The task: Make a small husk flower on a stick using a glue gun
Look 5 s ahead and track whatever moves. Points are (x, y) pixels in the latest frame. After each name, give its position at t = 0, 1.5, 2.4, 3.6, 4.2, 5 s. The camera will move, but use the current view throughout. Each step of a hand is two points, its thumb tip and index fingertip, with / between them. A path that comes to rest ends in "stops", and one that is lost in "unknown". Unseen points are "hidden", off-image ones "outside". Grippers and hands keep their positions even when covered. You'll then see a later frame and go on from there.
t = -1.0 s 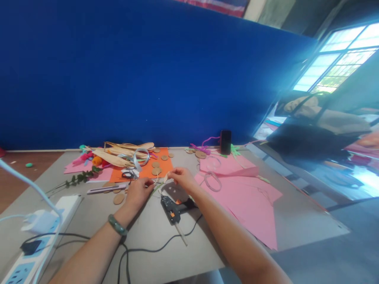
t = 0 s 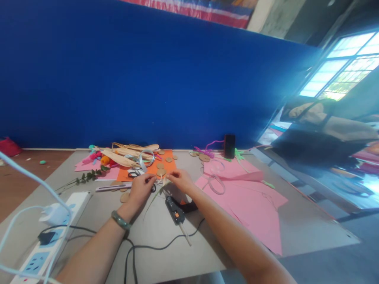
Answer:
pale husk flower piece: (162, 177) (122, 161) (155, 177) stops
black-handled scissors: (148, 188) (147, 176) (156, 172) (164, 183) stops
left hand: (156, 177)/(158, 179) (122, 160)/(120, 161) (157, 179)/(158, 177) (152, 169)/(152, 174) stops
right hand: (166, 175)/(166, 179) (152, 177)/(153, 179) (155, 171)/(155, 176) (164, 191)/(170, 189) stops

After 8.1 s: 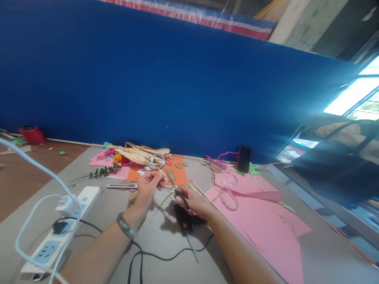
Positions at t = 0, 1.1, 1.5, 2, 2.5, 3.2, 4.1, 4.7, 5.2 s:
pale husk flower piece: (163, 174) (167, 181) (168, 181) (168, 182) (167, 181) (171, 183) (177, 192) (174, 188) (167, 177)
black-handled scissors: (176, 189) (176, 191) (176, 191) (177, 190) (178, 188) (186, 182) (190, 181) (186, 180) (180, 189)
left hand: (162, 172)/(162, 178) (166, 176)/(165, 184) (166, 176)/(165, 184) (167, 176)/(165, 184) (167, 175)/(166, 183) (170, 177)/(169, 183) (178, 190)/(181, 188) (175, 182)/(172, 182) (169, 176)/(165, 177)
right hand: (173, 198)/(181, 198) (174, 199)/(182, 199) (175, 199)/(182, 199) (175, 200)/(184, 198) (175, 197)/(184, 197) (177, 192)/(183, 190) (179, 192)/(182, 191) (177, 188)/(185, 190) (179, 197)/(185, 197)

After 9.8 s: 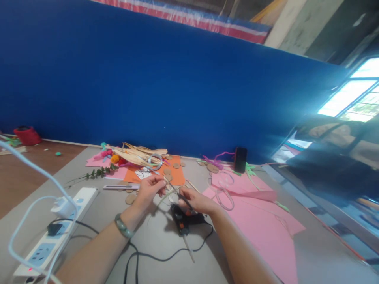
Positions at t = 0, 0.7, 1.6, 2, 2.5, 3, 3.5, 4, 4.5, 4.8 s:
pale husk flower piece: (167, 182) (164, 178) (165, 180) (162, 177) (172, 189) (174, 189) (172, 187) (172, 186) (170, 186) (168, 181)
black-handled scissors: (177, 192) (177, 192) (177, 192) (177, 187) (181, 180) (183, 179) (168, 193) (167, 195) (167, 196) (181, 184)
left hand: (167, 181)/(165, 182) (164, 177)/(161, 179) (165, 178)/(162, 180) (163, 175)/(161, 177) (172, 183)/(169, 185) (173, 185)/(171, 183) (174, 187)/(171, 192) (174, 186)/(172, 192) (174, 186)/(170, 192) (168, 180)/(167, 184)
right hand: (176, 202)/(184, 199) (174, 201)/(183, 199) (174, 201)/(183, 199) (176, 196)/(181, 198) (177, 186)/(175, 192) (176, 188)/(180, 191) (177, 191)/(179, 194) (178, 190)/(179, 194) (177, 192)/(178, 196) (177, 191)/(182, 196)

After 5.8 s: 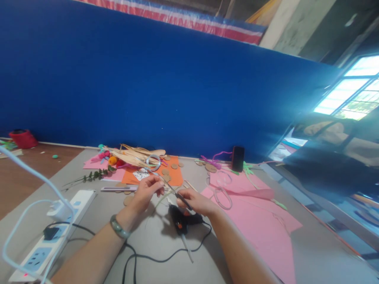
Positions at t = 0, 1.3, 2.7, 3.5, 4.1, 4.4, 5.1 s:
pale husk flower piece: (165, 183) (167, 190) (170, 191) (173, 183) stops
black-handled scissors: (176, 192) (196, 184) (202, 182) stops
left hand: (164, 182)/(162, 186) (169, 189)/(165, 192) (160, 192)/(160, 196) (172, 186)/(170, 185) (171, 186)/(169, 189) stops
right hand: (174, 201)/(181, 204) (194, 180)/(195, 179) (177, 185)/(179, 188) (181, 181)/(183, 184) (180, 186)/(183, 185) stops

